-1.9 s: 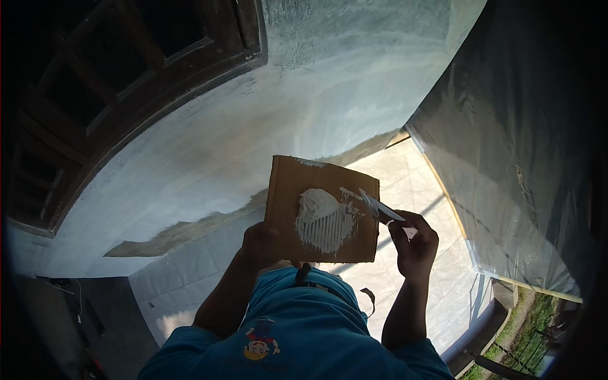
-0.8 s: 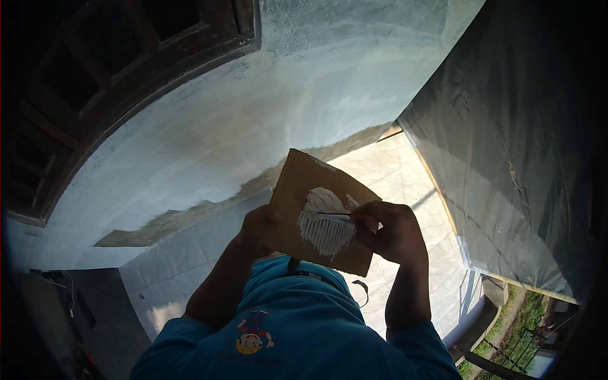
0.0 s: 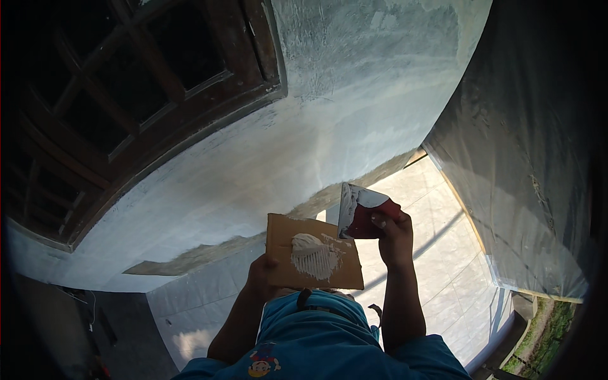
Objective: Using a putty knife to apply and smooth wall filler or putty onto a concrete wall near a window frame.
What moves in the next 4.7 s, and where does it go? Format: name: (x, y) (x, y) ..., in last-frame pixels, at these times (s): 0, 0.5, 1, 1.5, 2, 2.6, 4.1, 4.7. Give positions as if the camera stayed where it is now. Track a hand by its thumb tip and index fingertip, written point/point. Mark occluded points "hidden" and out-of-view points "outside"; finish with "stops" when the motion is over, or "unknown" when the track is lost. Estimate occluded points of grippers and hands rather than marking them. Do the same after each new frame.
brown cardboard palette with white putty: (313, 253) (250, 242) (239, 237) (246, 236) stops
red putty scraper: (366, 211) (314, 124) (310, 114) (319, 124) (318, 118) (303, 109) (303, 122) (296, 125)
left hand: (274, 261)/(292, 250) (210, 246)/(229, 236) (199, 238)/(216, 229) (206, 231)/(223, 227) (208, 228)/(224, 226) (208, 229)/(226, 226) (203, 233)/(223, 228) (208, 233)/(228, 227)
right hand: (376, 218)/(371, 205) (317, 133)/(320, 126) (305, 127)/(314, 115) (314, 143)/(324, 121) (308, 141)/(322, 120) (298, 130)/(314, 104) (307, 137)/(304, 117) (304, 144)/(291, 122)

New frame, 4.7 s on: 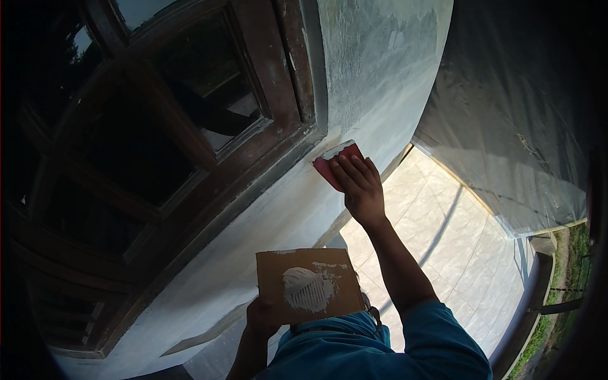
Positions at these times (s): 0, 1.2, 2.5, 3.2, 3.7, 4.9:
brown cardboard palette with white putty: (308, 284) (339, 262) (318, 274) (308, 281) stops
red putty scraper: (337, 163) (338, 188) (349, 156) (300, 197) (311, 195) (328, 147)
left hand: (267, 300)/(283, 286) (306, 291)/(316, 273) (279, 292)/(291, 277) (269, 296)/(282, 283) (270, 298)/(282, 282) (273, 300)/(289, 283)
right hand: (348, 181)/(334, 162) (354, 199)/(339, 195) (353, 174)/(357, 153) (312, 215)/(311, 190) (319, 217)/(317, 193) (353, 164)/(337, 146)

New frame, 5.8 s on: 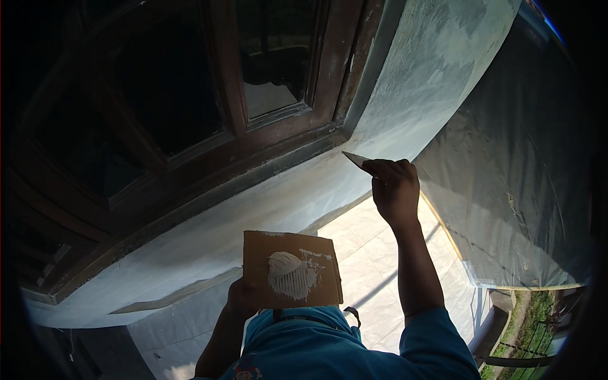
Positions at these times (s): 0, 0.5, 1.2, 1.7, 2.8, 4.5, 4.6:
brown cardboard palette with white putty: (292, 270) (294, 266) (298, 265) (297, 266) (304, 263) (321, 244) (321, 245)
red putty scraper: (360, 162) (356, 152) (349, 155) (357, 152) (348, 144) (354, 191) (355, 201)
left hand: (251, 283)/(266, 270) (254, 281)/(270, 269) (258, 281)/(273, 268) (257, 281)/(272, 271) (263, 280)/(279, 265) (279, 262)/(298, 248) (279, 262)/(297, 249)
right hand: (379, 175)/(367, 164) (376, 167)/(364, 154) (367, 164)/(356, 156) (363, 168)/(354, 156) (364, 150)/(351, 142) (374, 189)/(364, 178) (380, 203)/(369, 191)

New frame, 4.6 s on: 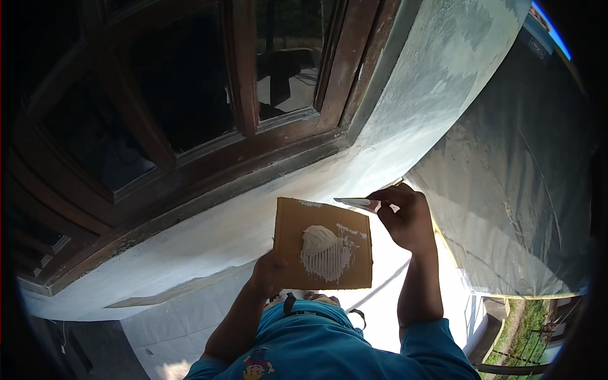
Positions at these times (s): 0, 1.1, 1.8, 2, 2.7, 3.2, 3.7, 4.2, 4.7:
brown cardboard palette with white putty: (323, 245) (339, 242) (293, 259) (276, 266) (308, 260) (365, 234) (397, 235) (404, 233) (403, 233)
red putty scraper: (359, 203) (405, 216) (346, 179) (328, 173) (375, 246) (423, 227) (428, 228) (429, 224) (431, 222)
left hand: (281, 261)/(299, 248) (304, 266)/(314, 249) (268, 297)/(270, 271) (247, 303)/(249, 278) (266, 280)/(282, 262) (326, 256)/(346, 236) (366, 259)/(377, 239) (373, 256)/(384, 235) (372, 254)/(380, 234)
right hand: (383, 207)/(373, 194) (416, 220)/(406, 203) (349, 190)/(350, 171) (326, 193)/(330, 172) (380, 255)/(379, 244) (430, 236)/(427, 225) (439, 233)/(435, 223) (439, 224)/(434, 219) (440, 224)/(436, 218)

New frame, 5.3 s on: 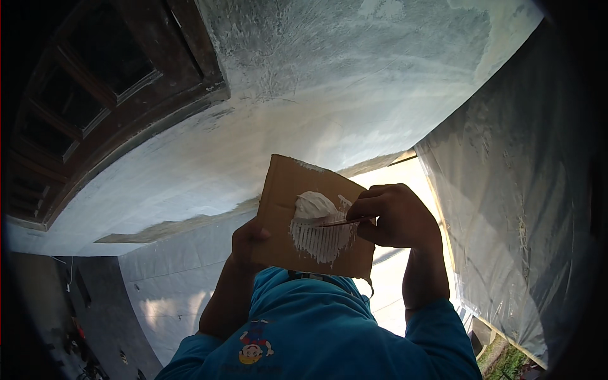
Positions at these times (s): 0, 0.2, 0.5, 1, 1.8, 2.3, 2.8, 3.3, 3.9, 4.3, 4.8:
brown cardboard palette with white putty: (315, 218) (302, 216) (270, 229) (216, 235) (215, 234) (213, 237) (215, 237) (218, 239) (214, 242) (214, 243) (224, 240)
red putty scraper: (344, 222) (332, 226) (297, 161) (269, 116) (266, 129) (261, 144) (265, 149) (269, 145) (265, 139) (289, 114) (285, 120)
left hand: (256, 231)/(287, 210) (250, 233)/(273, 213) (222, 244)/(242, 226) (168, 246)/(187, 230) (169, 234)/(190, 225) (167, 237)/(189, 226) (169, 236)/(190, 226) (173, 237)/(195, 226) (171, 242)/(192, 231) (168, 244)/(189, 231) (174, 239)/(197, 227)
right hand: (366, 223)/(356, 217) (356, 228)/(344, 223) (316, 179)/(306, 161) (264, 135)/(267, 114) (267, 150)/(262, 128) (267, 156)/(262, 135) (273, 162)/(266, 142) (273, 159)/(268, 137) (274, 158)/(269, 136) (284, 132)/(284, 110) (283, 142)/(281, 119)

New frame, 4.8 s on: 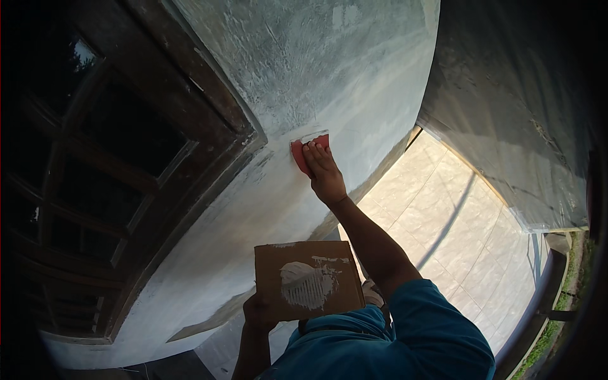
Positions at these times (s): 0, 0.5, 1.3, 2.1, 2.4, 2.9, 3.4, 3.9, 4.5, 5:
brown cardboard palette with white putty: (308, 279) (304, 282) (308, 284) (306, 280) (319, 262) (345, 228) (383, 216) (388, 218) (385, 225) (349, 252)
red putty scraper: (310, 150) (305, 167) (298, 144) (343, 214) (397, 211) (393, 212) (398, 206) (400, 208) (395, 224) (354, 162)
left hand: (259, 301)/(276, 281) (259, 303)/(274, 283) (263, 304)/(278, 283) (264, 299)/(279, 280) (279, 282)/(298, 266) (307, 264)/(328, 240) (358, 250)/(373, 229) (363, 247)/(381, 233) (365, 251)/(379, 236) (325, 282)/(337, 264)
right hand: (317, 170)/(307, 150) (314, 182)/(302, 165) (307, 168)/(294, 148) (358, 227)/(348, 213) (404, 226)/(399, 215) (402, 220)/(397, 209) (415, 212)/(407, 201) (414, 212)/(410, 202) (413, 226)/(405, 217) (366, 170)/(361, 162)

